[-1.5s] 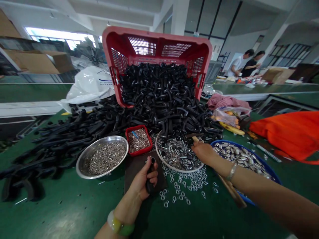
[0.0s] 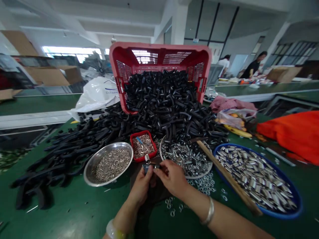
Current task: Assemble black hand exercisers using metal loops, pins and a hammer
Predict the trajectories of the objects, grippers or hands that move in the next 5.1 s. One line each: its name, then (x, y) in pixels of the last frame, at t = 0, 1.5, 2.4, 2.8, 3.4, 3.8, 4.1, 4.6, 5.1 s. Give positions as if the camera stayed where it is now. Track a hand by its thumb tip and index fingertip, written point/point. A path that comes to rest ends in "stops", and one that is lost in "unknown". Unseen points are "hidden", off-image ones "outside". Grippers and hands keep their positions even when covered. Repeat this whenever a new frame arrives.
wooden-handled hammer: (225, 173) (225, 173) (225, 173) (225, 173) (225, 173) (222, 165) (227, 172) (176, 184) (194, 171)
black exerciser handle with metal insert: (148, 174) (152, 180) (147, 176) (147, 176) (147, 176) (150, 177) (148, 177) (149, 177) (147, 175)
metal spring with loop: (157, 167) hidden (160, 172) stops
left hand: (153, 167)/(154, 168) (159, 193)/(156, 179) (146, 149)/(145, 147) (146, 150)/(148, 148) (153, 165)/(153, 167) (154, 168)/(153, 169) (152, 190)/(150, 167) (152, 187)/(147, 170) (153, 185)/(146, 170)
right hand: (156, 170)/(158, 171) (161, 174)/(155, 169) (203, 167)/(200, 165) (201, 175)/(195, 169) (212, 180)/(205, 174) (220, 175)/(218, 167) (217, 171)/(215, 162) (197, 194)/(183, 177) (203, 178)/(196, 163)

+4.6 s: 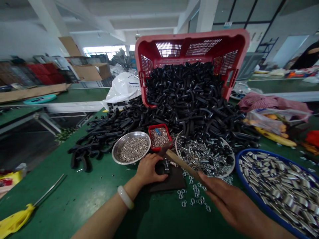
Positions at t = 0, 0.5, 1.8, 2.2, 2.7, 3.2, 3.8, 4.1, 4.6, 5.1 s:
wooden-handled hammer: (193, 173) (211, 167) (235, 167) stops
black exerciser handle with metal insert: (163, 166) (162, 164) (168, 168) (162, 165) (165, 168) (163, 170) (163, 171) (165, 168) (163, 172) (163, 172)
black curved exerciser handle: hidden hidden hidden (118, 177) (139, 176) (142, 177) (148, 174) (148, 168) (149, 161) (151, 161)
metal spring with loop: (173, 164) (173, 164) (173, 153) (166, 152) (168, 155) (166, 162) (165, 167) (167, 161) (168, 162) (169, 166)
right hand: (212, 191)/(198, 172) (220, 178)/(213, 162) (170, 155)/(172, 156) (159, 157)/(162, 152) (162, 158)/(164, 155) (160, 165)/(161, 161) (159, 168)/(159, 171) (160, 161)/(160, 163) (166, 145)/(166, 152) (160, 140)/(161, 140)

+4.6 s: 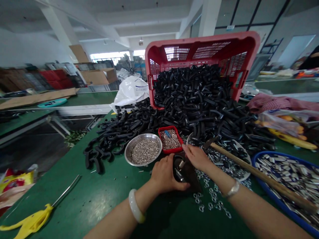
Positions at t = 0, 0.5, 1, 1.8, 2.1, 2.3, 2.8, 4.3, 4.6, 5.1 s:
wooden-handled hammer: (255, 172) (255, 172) (255, 172) (255, 172) (255, 172) (255, 172) (255, 172) hidden (232, 188) (248, 169)
black curved exerciser handle: (176, 161) (177, 162) (179, 161) (179, 161) (179, 161) (179, 161) (184, 163) (183, 167) (182, 168) (173, 168)
left hand: (188, 185)/(176, 153) (184, 182)/(177, 152) (172, 140)/(173, 138) (171, 161)/(173, 159) (174, 165)/(174, 166) (175, 164)/(175, 164) (176, 167)/(176, 167) (186, 191)/(182, 158) (185, 191)/(182, 158) (182, 188)/(175, 167)
right hand: (181, 147)/(180, 154) (172, 142)/(172, 142) (173, 139)/(172, 141) (190, 160)/(188, 160) (193, 164)/(191, 166) (195, 165)/(194, 164) (191, 162)/(185, 163) unknown

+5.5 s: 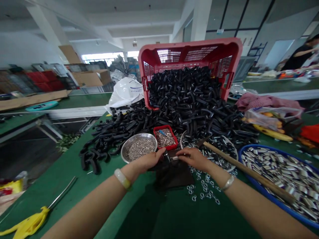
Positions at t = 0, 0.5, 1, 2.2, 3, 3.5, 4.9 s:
black exerciser handle with metal insert: (166, 161) (167, 164) (165, 161) (165, 163) (164, 163) (165, 163) (161, 168)
black curved exerciser handle: (169, 170) (171, 172) (170, 172) (169, 174) (169, 176) stops
small blue-handled awl: (162, 133) (162, 133) (160, 132) (181, 148) (167, 149) (182, 151) (161, 133)
right hand: (178, 158)/(175, 157) (177, 159)/(177, 160) (159, 135)/(160, 134) (175, 152)/(177, 152) (168, 157)/(165, 153) (176, 156)/(177, 154) (148, 150)/(147, 150)

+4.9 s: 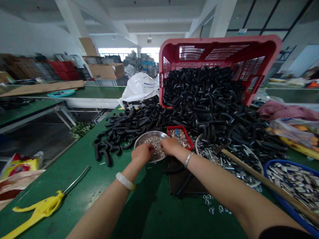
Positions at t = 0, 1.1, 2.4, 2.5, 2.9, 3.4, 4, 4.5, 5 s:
black exerciser handle with metal insert: (174, 170) (185, 168) (185, 169) (185, 169) (186, 168) (185, 168) (184, 167) (183, 168) (183, 165)
left hand: (154, 150)/(153, 150) (183, 165)/(183, 164) (182, 164)/(181, 163) (182, 164)/(181, 164) (182, 164)/(181, 163) (182, 164)/(181, 163) (185, 156)/(185, 160) (183, 160)/(182, 161) (178, 165)/(178, 164)
right hand: (162, 149)/(161, 149) (197, 161)/(196, 161) (195, 160)/(194, 161) (196, 160)/(195, 161) (196, 159)/(195, 160) (196, 161)/(193, 161) (189, 159)/(186, 156) (188, 164)/(188, 164) (189, 169)/(188, 169)

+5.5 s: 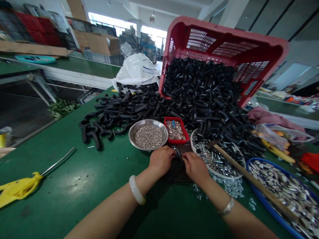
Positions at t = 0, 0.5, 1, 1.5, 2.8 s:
black exerciser handle with metal insert: (177, 155) (182, 159) (186, 160) stops
black curved exerciser handle: (177, 170) (178, 171) (182, 169) (180, 171) (184, 169)
left hand: (173, 154)/(175, 155) (181, 155)/(184, 150) (184, 160)/(195, 156) (181, 158)/(184, 157) (180, 174)/(185, 159)
right hand: (185, 158)/(182, 159) (189, 167)/(183, 160) (191, 170)/(186, 162) (256, 181)/(248, 173) (256, 204)/(248, 179)

